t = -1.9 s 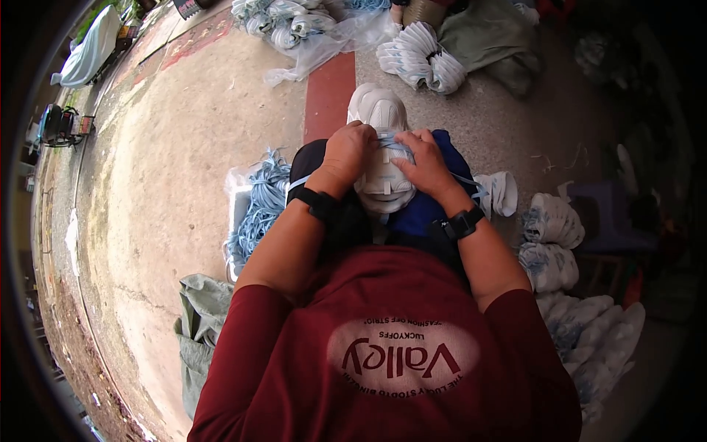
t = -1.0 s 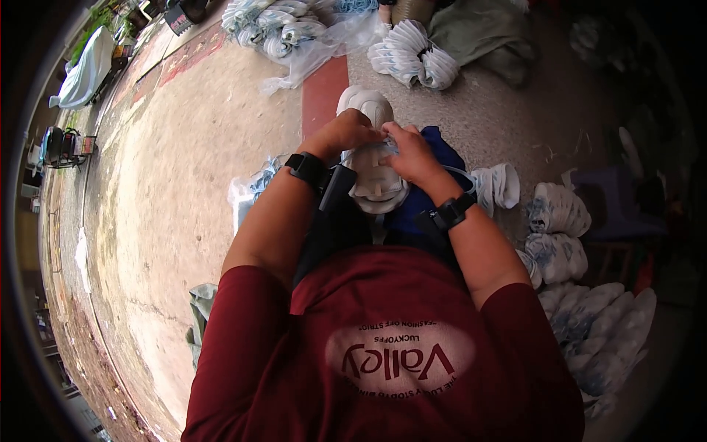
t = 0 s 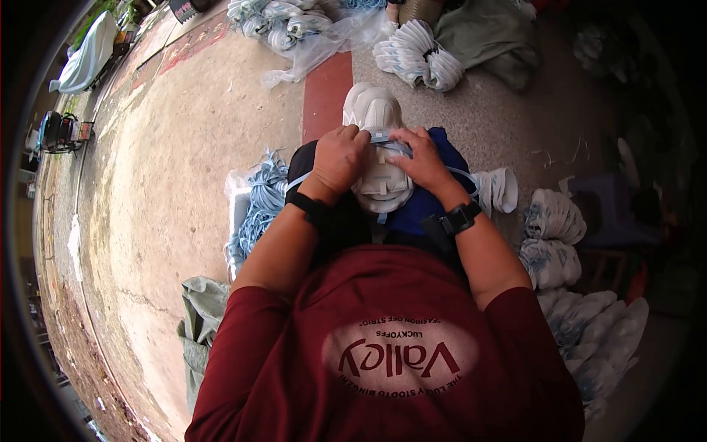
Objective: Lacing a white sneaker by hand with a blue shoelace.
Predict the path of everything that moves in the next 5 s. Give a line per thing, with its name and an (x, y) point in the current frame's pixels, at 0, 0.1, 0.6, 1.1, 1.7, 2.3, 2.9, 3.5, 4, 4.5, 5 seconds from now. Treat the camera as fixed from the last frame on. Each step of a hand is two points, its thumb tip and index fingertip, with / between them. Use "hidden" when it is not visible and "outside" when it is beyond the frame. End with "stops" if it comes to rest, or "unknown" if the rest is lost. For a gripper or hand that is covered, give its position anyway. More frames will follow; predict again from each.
light blue shoelace: (382, 139) (380, 140) (384, 140) (384, 140) (379, 139) (379, 134) (372, 135) (380, 136) (377, 139) (384, 137) (402, 133)
left hand: (368, 146)/(364, 143) (364, 135)/(358, 132) (360, 138)/(355, 137) (365, 152)/(354, 152) (248, 194)/(248, 195) (192, 287)/(192, 288) (232, 261)/(233, 270) (350, 144)/(346, 149) (349, 147)/(345, 153) (376, 151)/(372, 152) (395, 147)/(389, 149)
right hand: (390, 161)/(391, 138) (391, 161)/(392, 138) (411, 152)/(420, 154) (446, 163)/(456, 169) (522, 187)/(522, 186) (559, 268)/(557, 271) (521, 257)/(523, 261) (405, 143)/(410, 141) (396, 141)/(406, 146) (394, 155)/(400, 151) (401, 149)/(403, 152)

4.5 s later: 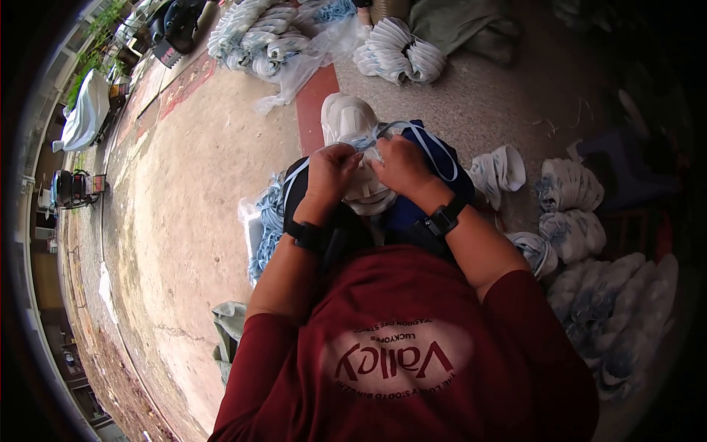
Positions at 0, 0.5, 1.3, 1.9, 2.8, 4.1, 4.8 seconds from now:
light blue shoelace: (363, 141) (380, 134) (349, 143) (351, 143) (347, 149) (362, 146) (361, 147)
left hand: (358, 157)/(355, 158) (376, 148)/(371, 151) (339, 149)/(340, 153) (341, 151)/(338, 155) (341, 164)/(337, 162) (328, 153)/(324, 155) (326, 141)/(331, 159)
right hand: (377, 157)/(383, 151) (382, 149)/(385, 152) (357, 160)/(352, 154) (359, 158)/(351, 152) (361, 157)/(361, 160) (397, 146)/(390, 134) (390, 138)/(391, 137)

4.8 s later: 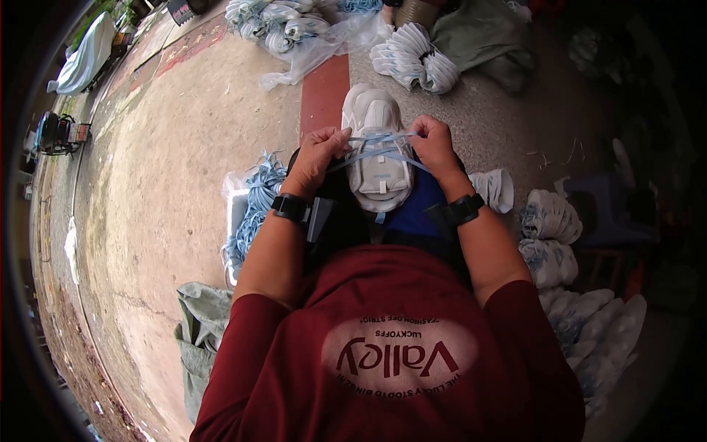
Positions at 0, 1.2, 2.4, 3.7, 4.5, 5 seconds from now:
left hand: (347, 130)/(348, 149) (343, 146)/(333, 155) (236, 178)/(236, 176) (292, 209)/(293, 213) (344, 154)/(337, 157) (388, 157)/(384, 153)
right hand: (406, 141)/(407, 139) (401, 137)/(404, 146) (504, 175)/(506, 170) (502, 225)/(503, 226) (394, 147)/(403, 148) (396, 156)/(397, 156)

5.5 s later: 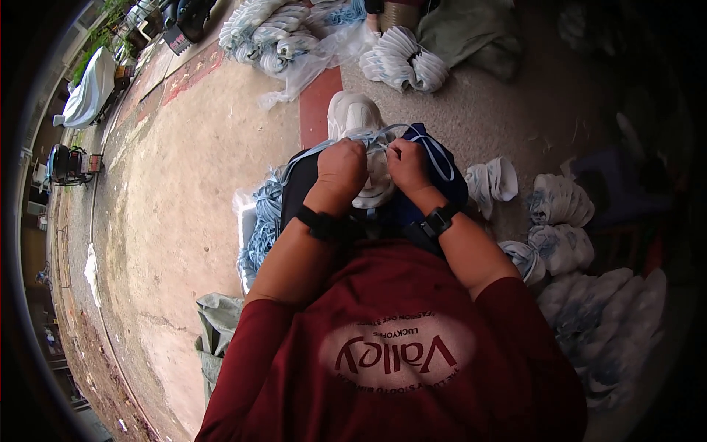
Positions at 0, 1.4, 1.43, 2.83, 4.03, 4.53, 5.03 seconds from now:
light blue shoelace: (372, 138) (353, 141) (353, 141) (356, 141) (365, 140) (366, 141) (374, 134)
left hand: (356, 158)/(357, 156) (349, 153)/(344, 157) (348, 153)/(342, 157) (355, 167)/(354, 161) (360, 161)/(355, 161) (355, 157)/(357, 157) (379, 158)/(378, 153)
right hand: (387, 151)/(389, 152) (364, 154)/(354, 152) (363, 154)/(354, 152) (374, 159)/(371, 154) (405, 154)/(402, 154) (409, 153)/(407, 155) (401, 144)/(400, 146)

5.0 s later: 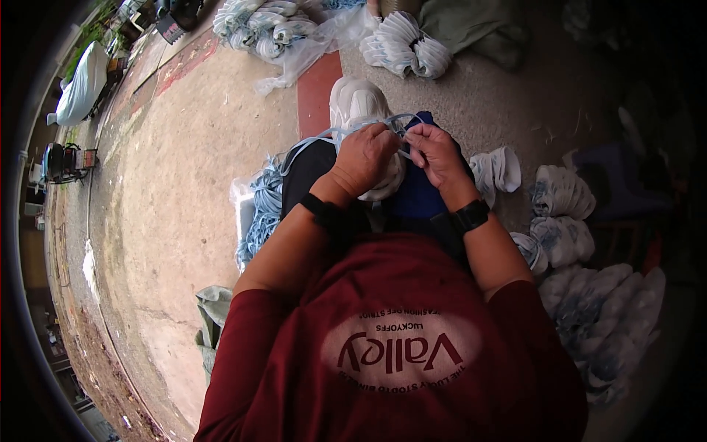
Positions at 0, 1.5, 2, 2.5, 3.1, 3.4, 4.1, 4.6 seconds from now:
light blue shoelace: (381, 123) (366, 131) (376, 128) (366, 134) stops
left hand: (386, 148)/(386, 142) (359, 156)/(357, 152) (361, 148)/(364, 137) (320, 153)/(320, 154) (311, 154)/(304, 155) (343, 134)/(341, 143) (339, 145)/(330, 147) (288, 164)/(285, 168)
right hand: (409, 134)/(408, 136) (383, 147)/(383, 145) (385, 157)/(379, 153) (420, 140)/(425, 150) (430, 136)/(431, 137) (402, 121)/(403, 124) (411, 135)/(414, 136) (477, 148)/(479, 142)

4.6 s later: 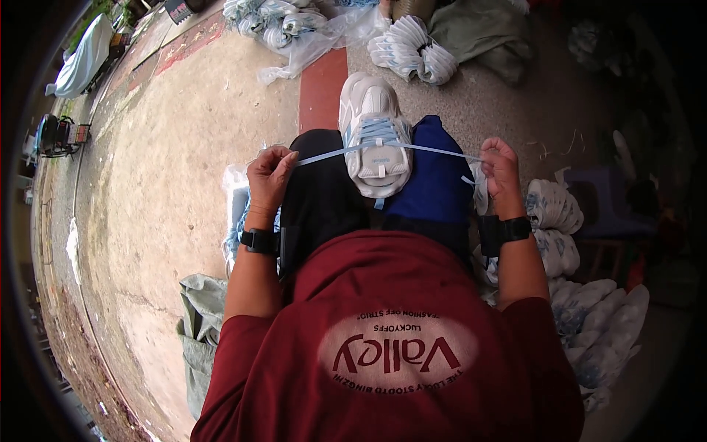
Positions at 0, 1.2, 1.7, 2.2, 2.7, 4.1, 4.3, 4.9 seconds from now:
left hand: (293, 153)/(290, 156) (367, 148)/(354, 140) (367, 149)/(356, 140) (368, 149)/(355, 140) (346, 159)/(332, 160) (357, 158)/(356, 152) (313, 153)/(311, 147) (216, 242)/(217, 242)
right hand: (480, 156)/(483, 150) (395, 135)/(391, 130) (396, 128)/(397, 126) (389, 141)/(393, 141) (396, 145)/(397, 135) (420, 153)/(401, 140) (446, 155)/(441, 146) (522, 232)/(522, 230)

